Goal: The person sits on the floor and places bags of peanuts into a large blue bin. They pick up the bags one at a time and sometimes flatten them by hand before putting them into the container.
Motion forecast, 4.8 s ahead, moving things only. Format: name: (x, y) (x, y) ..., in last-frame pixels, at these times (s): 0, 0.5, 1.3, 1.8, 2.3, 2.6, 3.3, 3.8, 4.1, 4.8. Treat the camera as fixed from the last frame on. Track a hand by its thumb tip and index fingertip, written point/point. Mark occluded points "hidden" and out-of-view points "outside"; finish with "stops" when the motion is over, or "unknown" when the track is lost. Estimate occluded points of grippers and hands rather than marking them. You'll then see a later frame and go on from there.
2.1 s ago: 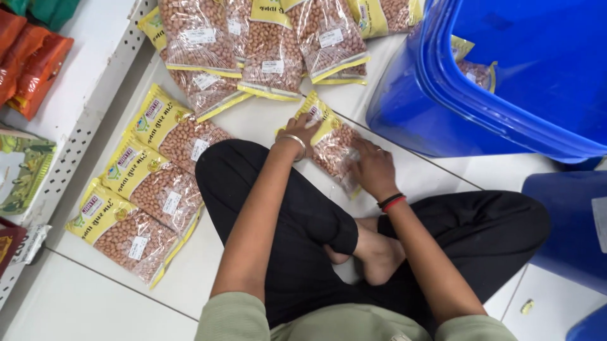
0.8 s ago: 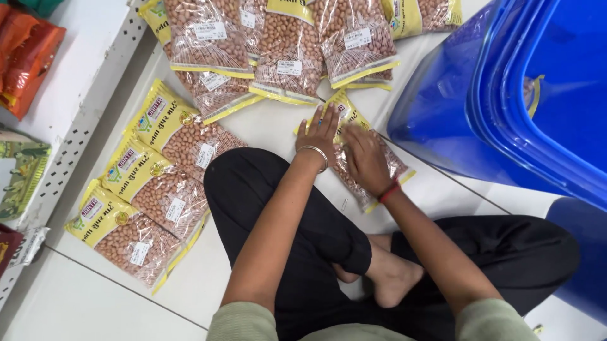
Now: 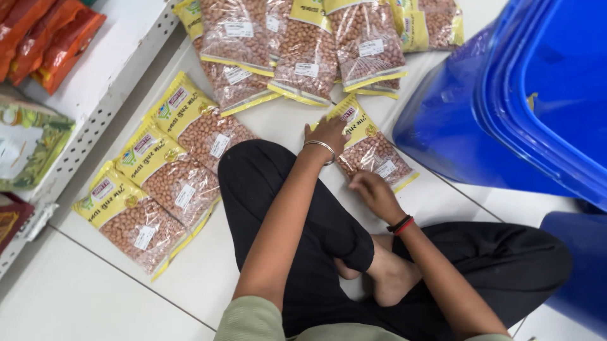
yellow-topped peanut bag: (364, 147) (370, 136) (370, 136) (354, 156) (361, 164) (364, 157) (363, 152) (368, 165) (359, 167) (365, 144)
small metal safety pin: (353, 185) (216, 55) (115, 52) stops
left hand: (347, 138)/(344, 122) (200, 87)/(155, 66) (190, 104)/(136, 82) (338, 138)/(337, 132) (333, 133)/(342, 125) (339, 134)/(343, 126) (340, 127)/(341, 115) (348, 130)/(343, 135) (331, 98)/(331, 110) (347, 148)/(334, 114)
right hand: (353, 186)/(353, 185) (229, 61)/(225, 54) (193, 70)/(193, 65) (358, 175)/(365, 148) (350, 154)/(357, 127) (346, 158)/(349, 131) (339, 161)/(349, 131) (339, 194)/(369, 161) (381, 186)/(382, 163) (351, 144)/(351, 119)

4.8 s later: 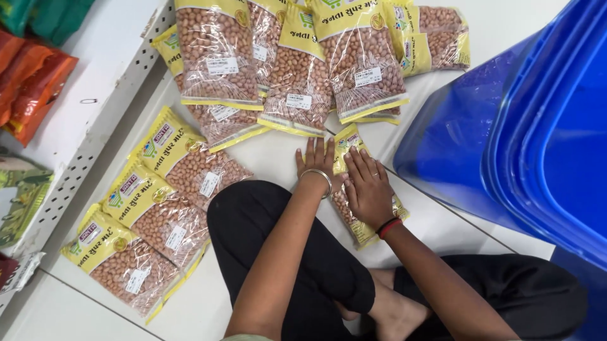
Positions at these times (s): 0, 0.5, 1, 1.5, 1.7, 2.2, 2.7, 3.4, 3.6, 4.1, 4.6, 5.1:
yellow-topped peanut bag: (362, 186) (361, 195) (377, 206) (376, 193) (379, 192) (390, 237) hidden outside outside (535, 162) (514, 177) (549, 178)
yellow-topped peanut bag: (298, 74) (298, 74) (298, 74) (298, 74) (298, 74) (298, 74) (298, 74) (298, 74) (298, 74) (298, 74) (298, 74) (298, 86)
large blue plastic bin: (531, 137) (531, 137) (531, 137) (531, 137) (531, 137) (531, 137) outside outside outside outside outside (570, 158)
left hand: (346, 176)/(331, 138) (344, 171)/(317, 147) (333, 128)/(334, 136) (371, 169)/(378, 146) (376, 161)/(374, 139) (400, 219)/(377, 198) outside/(574, 179) (582, 133)/(578, 76) (587, 130)/(580, 75) (571, 96)/(579, 57) (580, 103)/(588, 66) (305, 133)/(289, 115)
right hand: (348, 182)/(347, 154) (338, 196)/(348, 158) (392, 210)/(395, 189) (367, 189)/(379, 162) (363, 192)/(381, 163) (378, 219)/(388, 199) outside outside outside (497, 219)/(521, 138) (489, 225)/(518, 146) outside

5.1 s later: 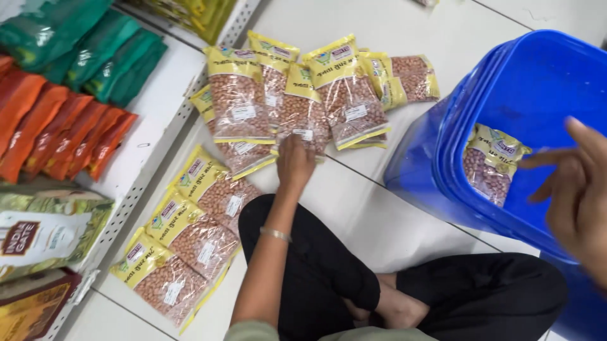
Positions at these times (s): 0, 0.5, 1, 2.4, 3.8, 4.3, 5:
yellow-topped peanut bag: (303, 112) (301, 122) (344, 190) (346, 194) (355, 195) (355, 195) (358, 213)
left hand: (311, 148)/(297, 134) (317, 164)/(313, 163) (331, 185)/(334, 161) (317, 150)/(310, 144) (320, 179)/(324, 150) (332, 167)/(315, 164) (330, 179)/(315, 176)
right hand: (540, 173)/(539, 134) (339, 156)/(351, 142) (368, 219)/(381, 209) (328, 197)/(325, 171) (345, 179)/(351, 153) (335, 192)/(333, 165) (335, 243)/(358, 196)

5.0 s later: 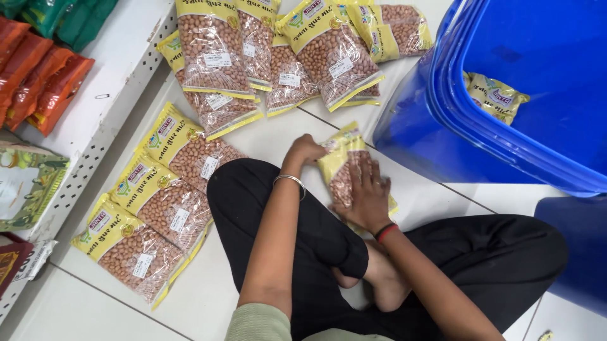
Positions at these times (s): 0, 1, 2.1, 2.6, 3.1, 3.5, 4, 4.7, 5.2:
yellow-topped peanut bag: (355, 178) (344, 168) (463, 228) outside (528, 66) (491, 79) (486, 83) (490, 88) (496, 86)
large blue plastic bin: (512, 95) (512, 95) (512, 95) (527, 84) (544, 105) (553, 94) (562, 77) (595, 55) (594, 48)
left hand: (325, 147)/(310, 145) (338, 177)/(344, 133) (481, 179)/(470, 184) (507, 29)/outside (473, 37)/outside (481, 28)/outside (487, 23)/outside (502, 16)/outside (487, 22)/outside
right hand: (332, 207)/(354, 160) (338, 170)/(350, 139) (452, 214)/(460, 208) outside (486, 54)/(471, 48) (438, 118)/(442, 54) (449, 121)/(436, 62) (484, 127)/(460, 84) (455, 116)/(441, 87)

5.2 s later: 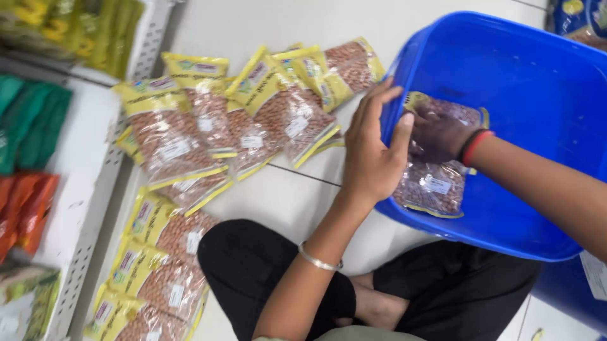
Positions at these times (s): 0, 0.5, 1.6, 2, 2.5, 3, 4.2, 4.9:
yellow-topped peanut bag: (283, 106) (294, 110) (340, 216) (344, 216) (347, 216) (350, 215) (331, 223) (333, 203)
large blue plastic bin: (498, 137) (458, 133) stops
left hand: (401, 120)/(391, 87) (296, 165)/(298, 163) (306, 217)/(317, 189) (299, 200)/(313, 185) (298, 193)/(295, 180) (314, 197)/(319, 182) (319, 194)/(308, 191) (293, 185)/(289, 169)
right hand: (413, 157)/(396, 129) (286, 185)/(296, 176) (370, 229)/(377, 218) (329, 211)/(335, 183) (317, 226)/(314, 199) (338, 219)/(348, 194) (360, 235)/(358, 209) (313, 210)/(306, 186)

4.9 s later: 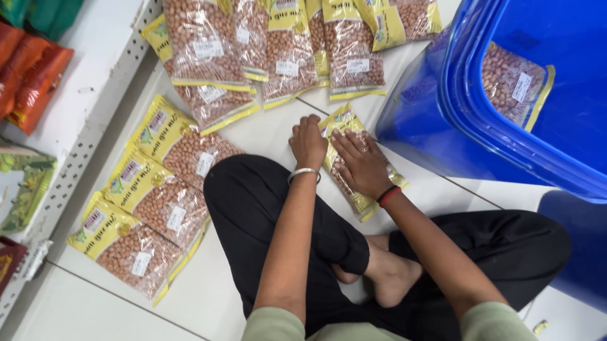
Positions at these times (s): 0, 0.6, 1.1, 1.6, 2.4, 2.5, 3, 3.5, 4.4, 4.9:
yellow-topped peanut bag: (358, 163) (357, 160) (359, 158) (352, 165) (342, 161) (343, 160) (341, 164) (431, 234) (560, 100) (485, 148)
large blue plastic bin: (514, 95) (514, 95) (514, 95) (514, 95) (514, 95) (514, 95) (514, 95) (514, 95) (580, 110) (583, 107)
left hand: (319, 138)/(318, 120) (357, 144)/(364, 124) (360, 145)/(362, 117) (328, 143)/(308, 125) (337, 149)/(331, 126) (341, 151)/(336, 128) (329, 144)/(296, 143) (467, 260)/(436, 227) (497, 69)/outside (493, 50)/outside
right hand: (340, 164)/(339, 136) (355, 163)/(361, 136) (357, 165)/(366, 136) (353, 165)/(380, 145) (342, 160)/(342, 140) (344, 162)/(345, 139) (346, 177)/(363, 150) (415, 234)/(423, 204) (559, 93)/(571, 81) (453, 126)/(455, 123)

